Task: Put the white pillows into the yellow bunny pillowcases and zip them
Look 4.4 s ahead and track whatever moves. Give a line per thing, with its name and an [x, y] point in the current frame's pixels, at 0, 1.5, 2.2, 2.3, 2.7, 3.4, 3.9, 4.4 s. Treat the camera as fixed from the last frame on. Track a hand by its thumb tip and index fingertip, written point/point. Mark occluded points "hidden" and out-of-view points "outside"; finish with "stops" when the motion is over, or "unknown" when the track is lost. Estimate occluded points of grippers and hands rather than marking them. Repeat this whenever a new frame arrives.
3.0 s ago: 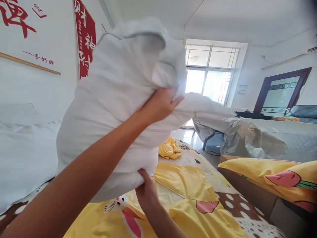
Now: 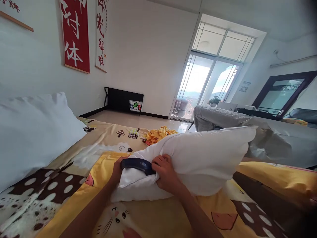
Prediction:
white pillow with navy strip: [191, 162] [190, 161] [195, 164] [195, 164] [192, 162] [197, 162] [201, 164] [207, 178]
left hand: [129, 162]/[131, 160] [135, 166]/[136, 162] [116, 152]/[116, 154] [116, 149]/[116, 151] [142, 188]/[146, 176] [136, 193]/[141, 191] [146, 174]/[149, 160] unknown
right hand: [158, 177]/[154, 174] [173, 168]/[177, 169] [148, 191]/[146, 178] [148, 190]/[146, 177] [148, 182]/[145, 173] [175, 173]/[167, 172] [159, 193]/[158, 183] [155, 194]/[149, 184]

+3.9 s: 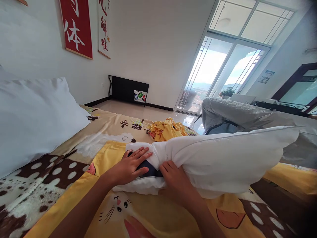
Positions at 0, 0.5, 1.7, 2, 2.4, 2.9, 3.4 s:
white pillow with navy strip: [213, 162] [217, 176] [230, 154] [233, 148] [218, 202] [221, 197] [217, 202]
right hand: [163, 186]/[161, 177] [158, 187]/[152, 177] unknown

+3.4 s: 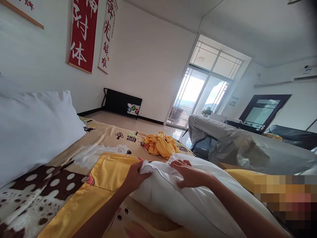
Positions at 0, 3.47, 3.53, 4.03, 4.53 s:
white pillow with navy strip: [201, 197] [205, 186] [206, 183] [234, 210] [238, 220]
yellow bunny pillowcase: [129, 208] hidden [135, 236] outside outside
right hand: [178, 184]/[168, 170] [156, 173]/[151, 167] [156, 170]/[151, 165] [150, 211]/[147, 207] [152, 222]/[143, 212]

